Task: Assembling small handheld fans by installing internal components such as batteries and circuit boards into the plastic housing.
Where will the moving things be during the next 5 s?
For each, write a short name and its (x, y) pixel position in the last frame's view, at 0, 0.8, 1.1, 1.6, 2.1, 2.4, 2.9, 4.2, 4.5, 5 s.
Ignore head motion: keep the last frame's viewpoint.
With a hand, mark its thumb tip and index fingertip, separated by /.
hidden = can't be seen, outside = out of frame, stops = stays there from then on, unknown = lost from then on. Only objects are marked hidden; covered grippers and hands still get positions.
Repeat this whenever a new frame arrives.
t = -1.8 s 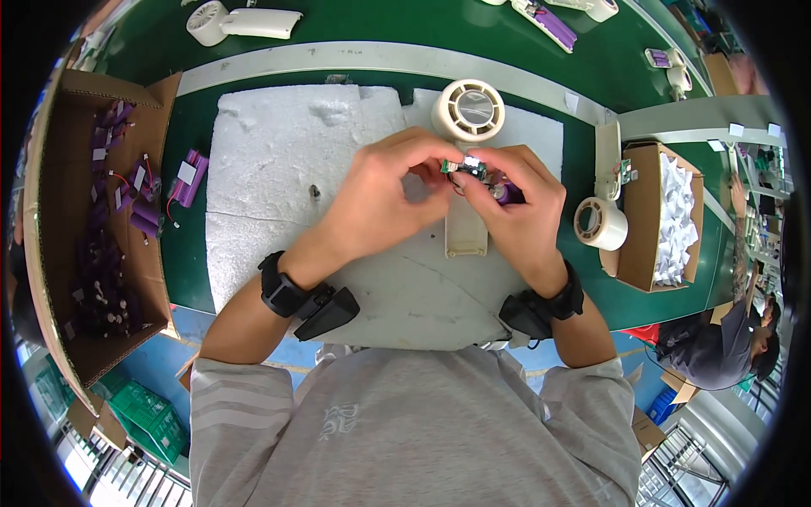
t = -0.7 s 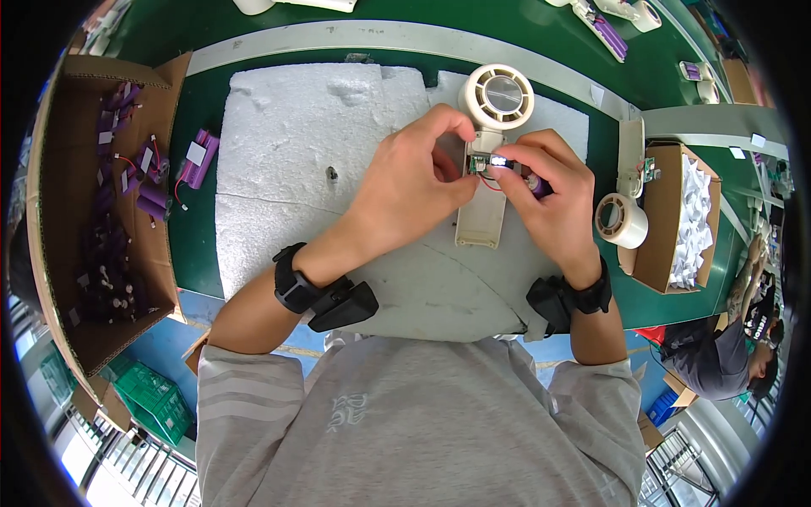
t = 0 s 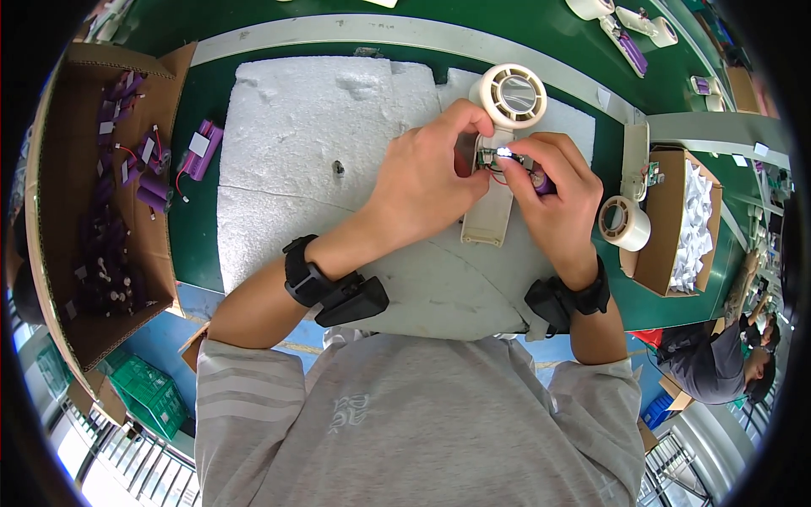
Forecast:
white fan housing: (498, 152) (495, 161) (493, 162) (508, 172) (505, 158) (520, 205) (520, 159) (521, 162) (488, 222) (493, 151)
purple battery pack: (542, 180) (540, 197) (540, 216) (540, 216) (540, 216) (540, 216) (540, 216) (540, 216) (539, 210) (538, 201)
small green circuit board: (497, 157) (499, 166) (493, 166) (505, 176) (501, 161) (507, 161) (517, 160) (519, 167) (508, 163) (489, 156)
white fan housing: (646, 25) (646, 25) (646, 25) (683, 60) outside (182, 77) (170, 129) stops
white fan housing: outside outside outside outside outside outside outside (199, 106) stops
white fan housing: hidden outside outside outside outside outside outside outside (244, 99) (244, 99)
left hand: (478, 178)/(478, 135) (476, 169)/(497, 155) (477, 181)/(508, 165) (488, 190)/(515, 170) (485, 175)/(510, 156) (511, 166)/(526, 151) (500, 173)/(525, 156) (504, 183)/(530, 168) (502, 168)/(526, 140) (471, 171)/(501, 151)
right hand: (502, 163)/(512, 146) (510, 189)/(527, 152) unknown

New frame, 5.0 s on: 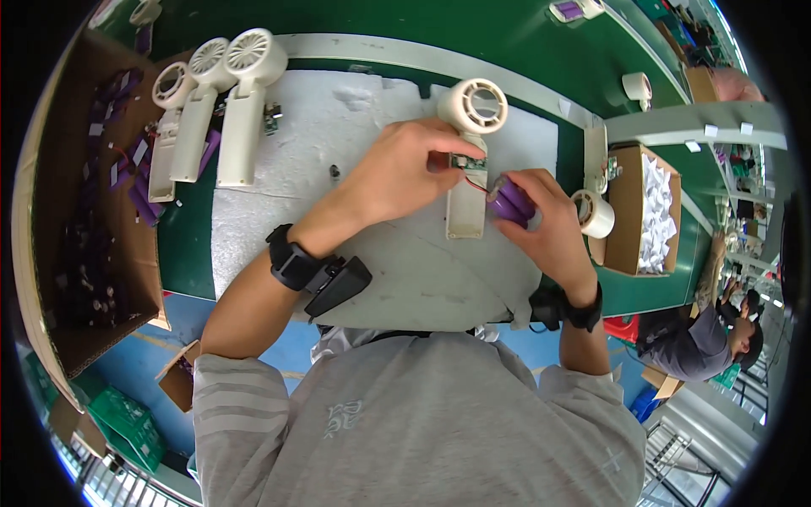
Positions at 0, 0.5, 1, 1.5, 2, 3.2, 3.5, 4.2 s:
purple battery pack: (512, 202) (504, 205) (501, 205) (503, 204) (504, 203) (490, 243) (471, 242) (463, 215)
left hand: (452, 177)/(478, 157) (454, 175)/(474, 157) (454, 177)/(475, 159) (457, 176)/(476, 158) (454, 176)/(474, 159) (466, 186)/(477, 160) (467, 181)/(474, 160) (467, 175)/(479, 160)
right hand: (506, 209)/(508, 178) (519, 207)/(523, 192) (509, 224)/(511, 217) (515, 217)/(516, 212) (523, 219)/(528, 203) (495, 294)/(475, 196) (479, 269)/(464, 211) (472, 252)/(474, 207)

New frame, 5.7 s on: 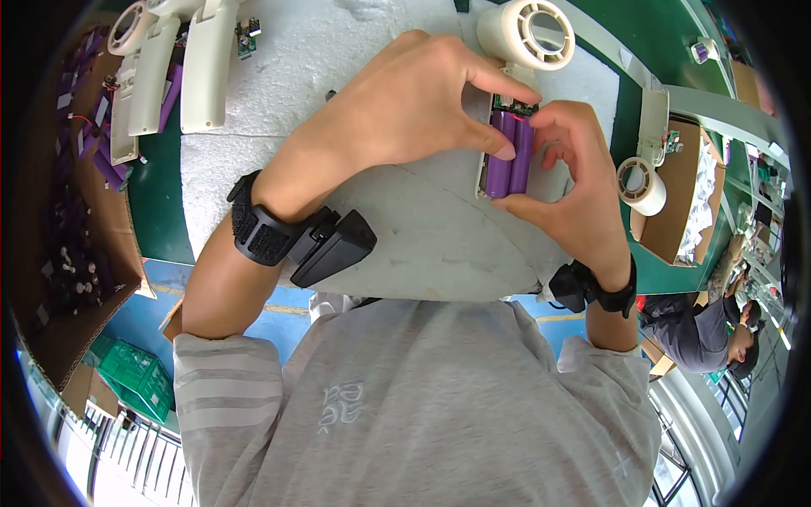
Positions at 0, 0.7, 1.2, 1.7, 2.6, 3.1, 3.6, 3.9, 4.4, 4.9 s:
white fan housing: (514, 99) (519, 89) (706, 35) stops
purple battery pack: (508, 155) (506, 153) (712, 47) stops
white fan housing: (209, 48) (209, 48) (209, 48) (209, 48) (209, 48) outside (559, 103) stops
purple battery pack: (110, 165) (110, 165) (110, 165) (219, 117) (493, 101) (539, 119) (544, 93) (527, 101) (518, 150) (514, 154)
small green circuit board: (247, 37) (247, 37) (247, 37) (247, 37) (247, 37) (394, 46) (524, 93) (499, 96) (505, 100) (503, 111)
left hand: (494, 147)/(525, 102) (499, 153)/(528, 105) (492, 58)/(506, 13) (129, 79)/(108, 62) (350, 194)/(253, 48) (252, 71)/outside (526, 149)/(556, 74) (495, 117)/(514, 94) (492, 119)/(523, 96) (481, 106)/(518, 105)
right hand: (507, 198)/(526, 119) (497, 201)/(511, 126) (568, 53)/(590, 7) (529, 95)/(530, 81) (567, 106)/(518, 77) (574, 105)/(532, 59) (545, 95)/(580, 46) (538, 100)/(581, 50) (529, 127)/(550, 86) (521, 136)/(539, 75)

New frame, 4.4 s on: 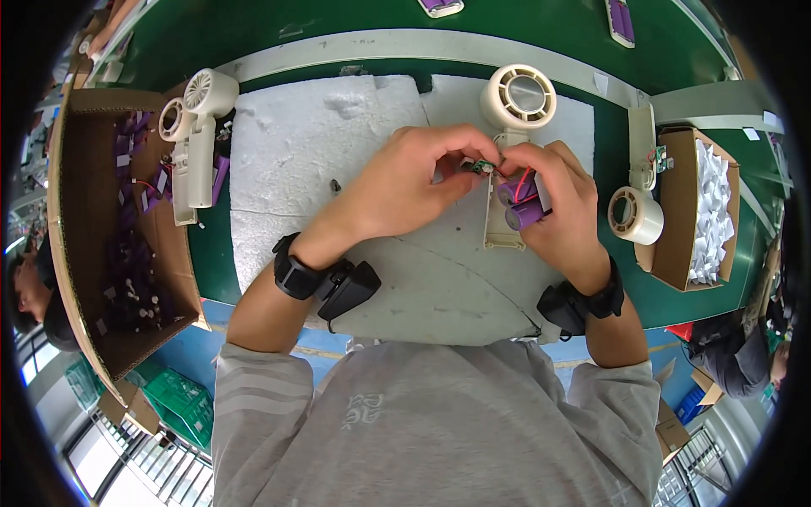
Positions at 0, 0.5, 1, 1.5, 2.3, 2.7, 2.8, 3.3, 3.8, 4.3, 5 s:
purple battery pack: (521, 202) (517, 206) (543, 202) (560, 215) (552, 203) (554, 207) (552, 207) (551, 204) (553, 202) (555, 202) (557, 188)
small green circuit board: (478, 166) (475, 177) (472, 161) (477, 163) (479, 163) (481, 161) (482, 161) (488, 157) (496, 159) (503, 161) (508, 157)
left hand: (472, 183)/(495, 158) (459, 175)/(489, 168) (479, 183)/(490, 172) (501, 193)/(508, 171) (494, 178)/(496, 169) (482, 188)/(495, 163) (480, 186)/(495, 160) (478, 187)/(497, 152) unknown
right hand: (511, 184)/(508, 146) (504, 193)/(495, 139) (506, 193)/(516, 130) (513, 212)/(540, 171) (511, 185)/(513, 175) (512, 191)/(512, 183) (508, 192)/(510, 186) (509, 190)/(512, 186) (509, 187)/(514, 184) (513, 182)/(520, 144) (510, 173)/(522, 139)

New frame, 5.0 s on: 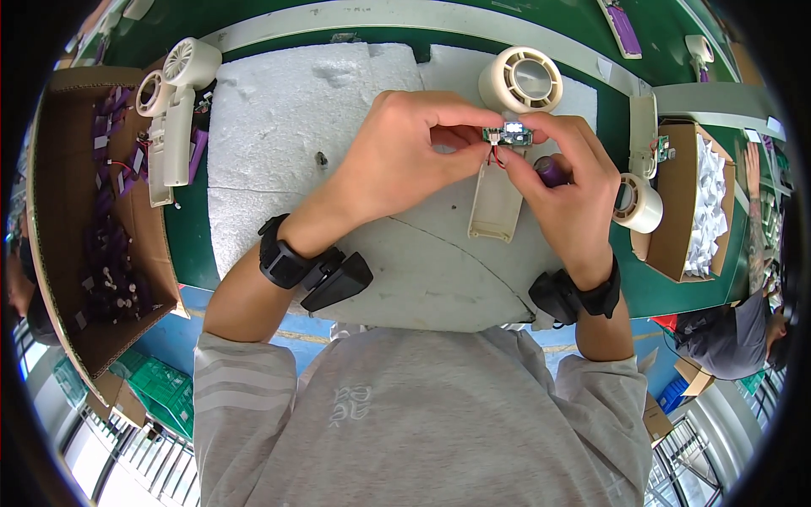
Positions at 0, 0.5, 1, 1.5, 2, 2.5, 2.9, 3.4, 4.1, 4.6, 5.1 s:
white fan housing: (508, 143) (508, 143) (504, 144) (502, 142) (499, 144) (497, 145) (500, 147) (477, 113) stops
purple battery pack: (551, 170) (547, 168) (543, 173) (554, 175) (548, 173) (548, 176) (537, 199) (543, 170) (533, 162) (531, 161) (525, 161)
small green circuit board: (507, 133) (512, 140) (508, 138) (506, 146) (503, 144) (503, 145) (495, 132) (484, 116) (479, 120) stops
left hand: (482, 152)/(500, 121) (476, 152)/(500, 130) (483, 156)/(507, 116) (476, 166)/(514, 124) (477, 157)/(513, 124) (481, 159)/(508, 122) (483, 152)/(519, 145) (457, 121)/(495, 105) (459, 132)/(491, 110) stops
right hand: (507, 150)/(523, 115) (503, 150)/(515, 113) (511, 148)/(517, 124) (515, 158)/(520, 141) (508, 155)/(515, 135) (510, 157)/(518, 139) (516, 171)/(528, 152) (541, 193)/(519, 143) (550, 173)/(555, 163) (548, 174)/(552, 172) (544, 177)/(548, 175)

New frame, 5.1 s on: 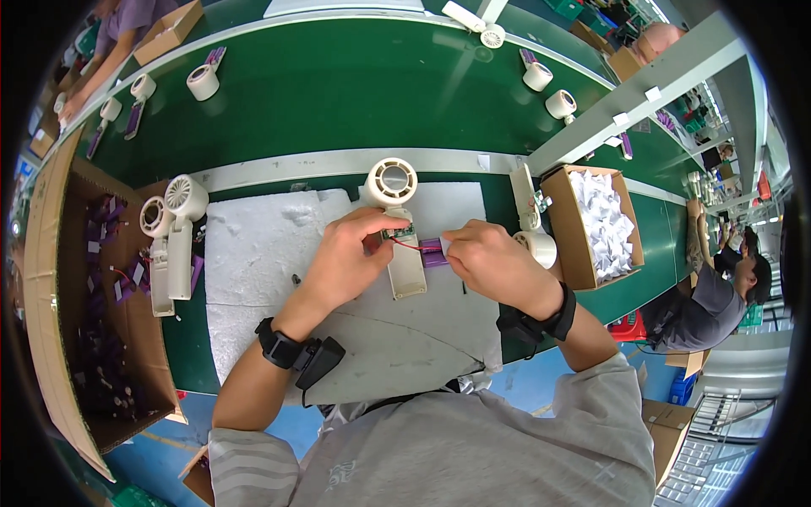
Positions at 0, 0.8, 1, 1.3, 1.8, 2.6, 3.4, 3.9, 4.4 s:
purple battery pack: (438, 252) (445, 245) (442, 249) (448, 280) (440, 289) (410, 285) (413, 274) stops
left hand: (386, 244)/(405, 223) (391, 246)/(404, 224) (389, 246)/(403, 224) (386, 248)/(404, 224) (389, 255)/(406, 225) (391, 247)/(406, 225) (397, 249)/(407, 227) (404, 269)/(409, 230) (406, 266)/(411, 229)
right hand: (457, 260)/(459, 257) (518, 233)/(515, 206) (447, 258)/(429, 226) (452, 298)/(418, 246) (455, 326)/(414, 252) (424, 309)/(408, 269) (428, 304)/(411, 268) (424, 300)/(415, 263) (425, 303)/(415, 262)

